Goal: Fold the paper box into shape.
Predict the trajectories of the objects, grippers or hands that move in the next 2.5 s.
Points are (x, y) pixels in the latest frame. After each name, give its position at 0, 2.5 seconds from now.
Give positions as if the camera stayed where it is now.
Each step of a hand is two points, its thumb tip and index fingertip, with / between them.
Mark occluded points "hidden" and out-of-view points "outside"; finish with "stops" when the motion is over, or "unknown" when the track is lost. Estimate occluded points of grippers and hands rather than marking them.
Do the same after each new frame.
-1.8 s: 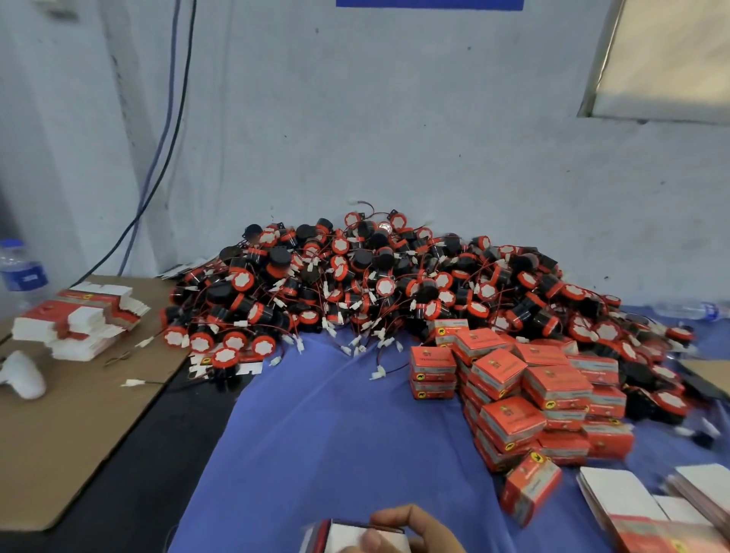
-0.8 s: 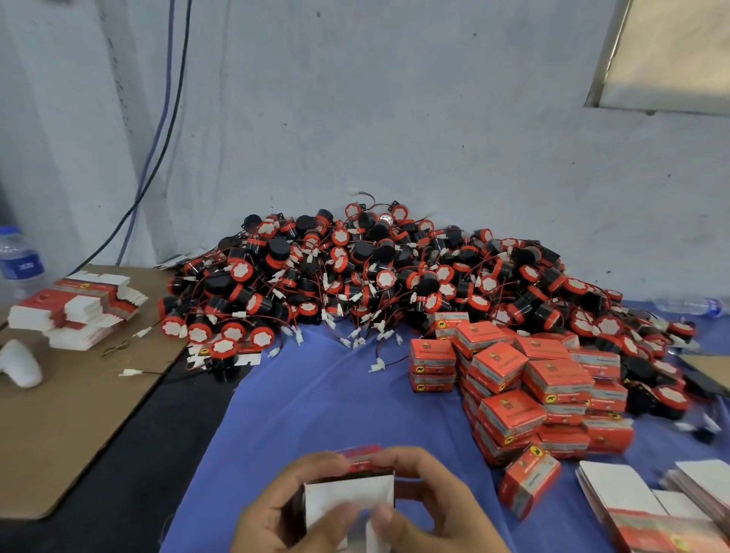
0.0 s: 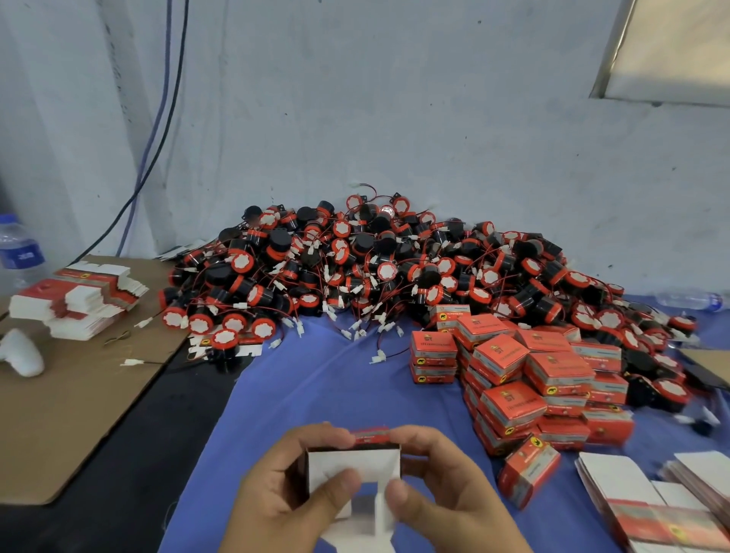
red paper box: (352, 481) (397, 477)
left hand: (367, 491)/(359, 454) (412, 552)/(379, 444)
right hand: (377, 502)/(374, 455) (368, 539)/(401, 426)

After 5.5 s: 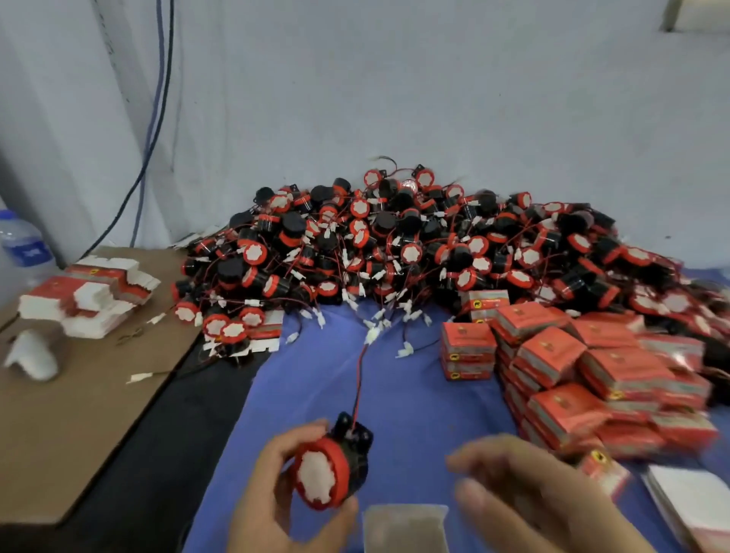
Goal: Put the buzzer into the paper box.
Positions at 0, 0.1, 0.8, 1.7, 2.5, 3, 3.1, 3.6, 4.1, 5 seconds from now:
red paper box: (405, 532) (405, 532) (405, 532) outside outside (398, 552) outside outside outside outside
red and black buzzer: (330, 470) (360, 486) outside outside hidden hidden hidden outside outside outside
left hand: (361, 507)/(331, 435) (385, 546)/(368, 452) outside/(409, 546) outside outside outside outside outside outside/(364, 531) outside/(387, 515)
right hand: (498, 459)/(459, 402) (469, 467)/(434, 407) (424, 540)/outside (443, 539)/outside (424, 550)/(399, 529) outside outside outside outside/(441, 516) outside/(433, 525)

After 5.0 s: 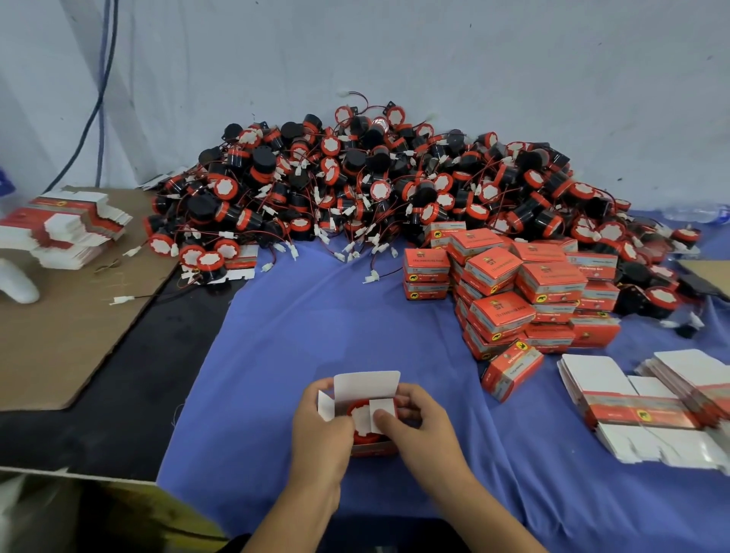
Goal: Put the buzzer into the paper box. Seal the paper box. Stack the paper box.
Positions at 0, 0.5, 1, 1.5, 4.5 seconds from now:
red paper box: (365, 425) (368, 425) (368, 426) (363, 424) (430, 245)
red paper box: (634, 409) (634, 409) (634, 409) (634, 409) (624, 379)
left hand: (347, 428)/(344, 382) (343, 403)/(353, 391) (346, 438)/(359, 405) (347, 419)/(356, 394) (601, 376)/(613, 349)
right hand: (379, 414)/(381, 390) (378, 414)/(384, 395) (382, 438)/(383, 410) (385, 426)/(372, 394) (624, 385)/(612, 346)

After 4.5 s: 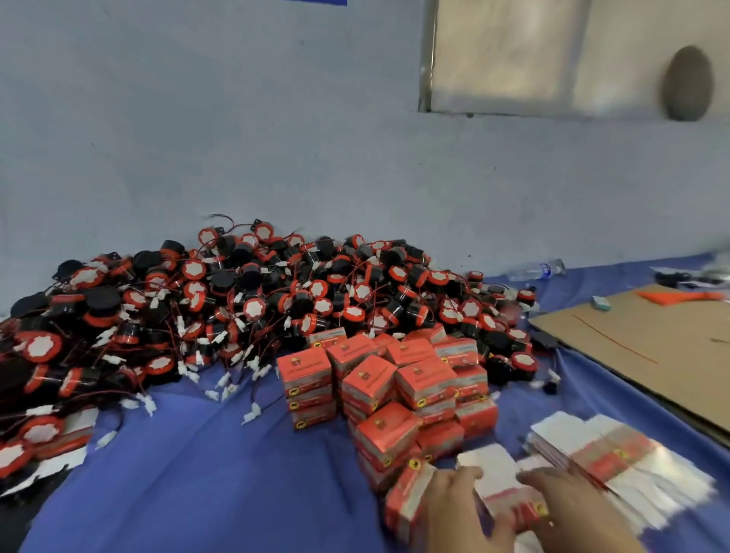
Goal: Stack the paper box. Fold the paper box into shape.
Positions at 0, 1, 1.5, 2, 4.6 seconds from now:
red paper box: (511, 499) (558, 493) outside outside outside
left hand: (493, 497)/(494, 462) outside/(512, 491) unknown
right hand: (520, 489)/(498, 444) (493, 493)/(510, 438) unknown

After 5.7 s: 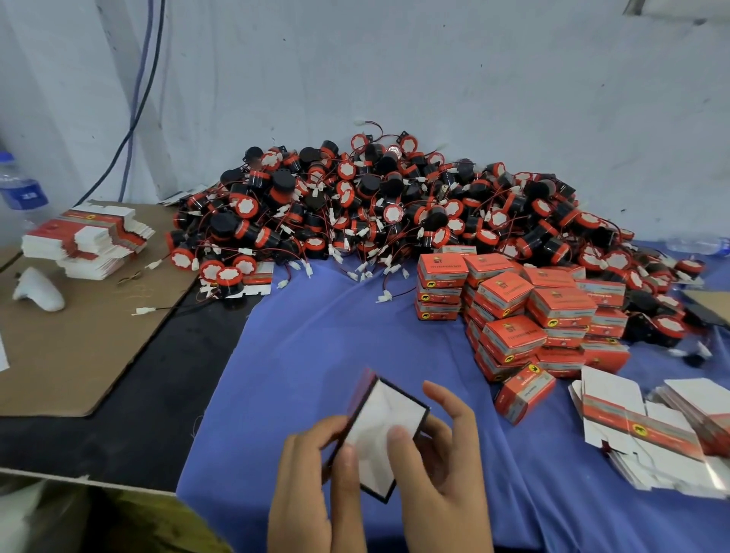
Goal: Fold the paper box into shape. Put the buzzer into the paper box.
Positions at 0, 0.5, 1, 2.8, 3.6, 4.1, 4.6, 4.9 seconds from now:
red paper box: (380, 437) (394, 435) (384, 424) hidden hidden (370, 402) (370, 430) (369, 433)
red and black buzzer: (315, 245) (315, 245) (315, 245) (315, 234) (315, 200) (347, 341) (363, 434) (362, 437)
left hand: (356, 446)/(368, 427) (376, 425)/(368, 410) (383, 458)/(359, 397) (313, 242)/(308, 231) (329, 214)/(317, 202) (364, 384)/(353, 341) (365, 467)/(365, 449) (350, 494)/(371, 448)
right hand: (387, 442)/(412, 388) (343, 486)/(404, 356) (392, 451)/(404, 405) (328, 246)/(323, 236) (340, 214)/(340, 223) (416, 318)/(423, 328) (384, 405)/(393, 414) (357, 397)/(365, 396)

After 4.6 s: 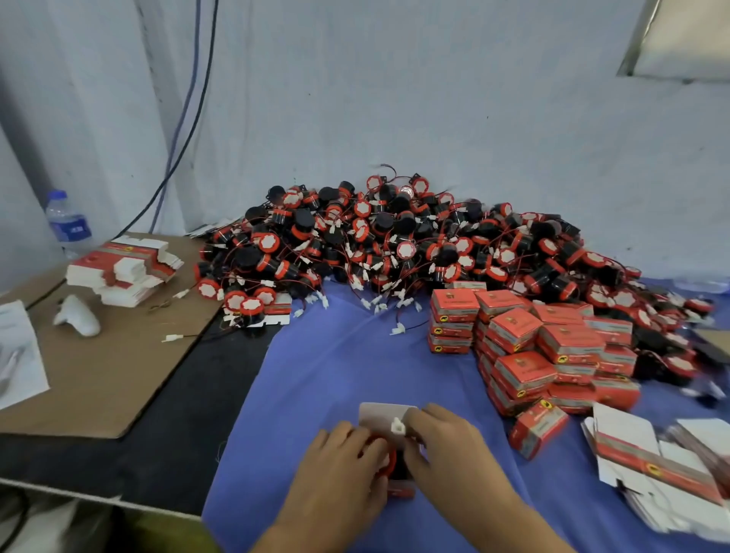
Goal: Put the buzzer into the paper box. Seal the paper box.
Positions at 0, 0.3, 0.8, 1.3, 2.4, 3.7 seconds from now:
red paper box: (390, 458) (388, 463) (380, 447) (381, 445) (396, 463) (401, 457)
left hand: (384, 497)/(384, 479) (368, 525)/(389, 479) (367, 465)/(375, 452) (358, 491)/(377, 488) (381, 478)/(387, 444) (397, 501)/(387, 423)
right hand: (403, 435)/(412, 444) (376, 427)/(384, 426) (354, 444)/(367, 449) (363, 453)/(365, 454) (404, 488)/(401, 447) (417, 474)/(396, 461)

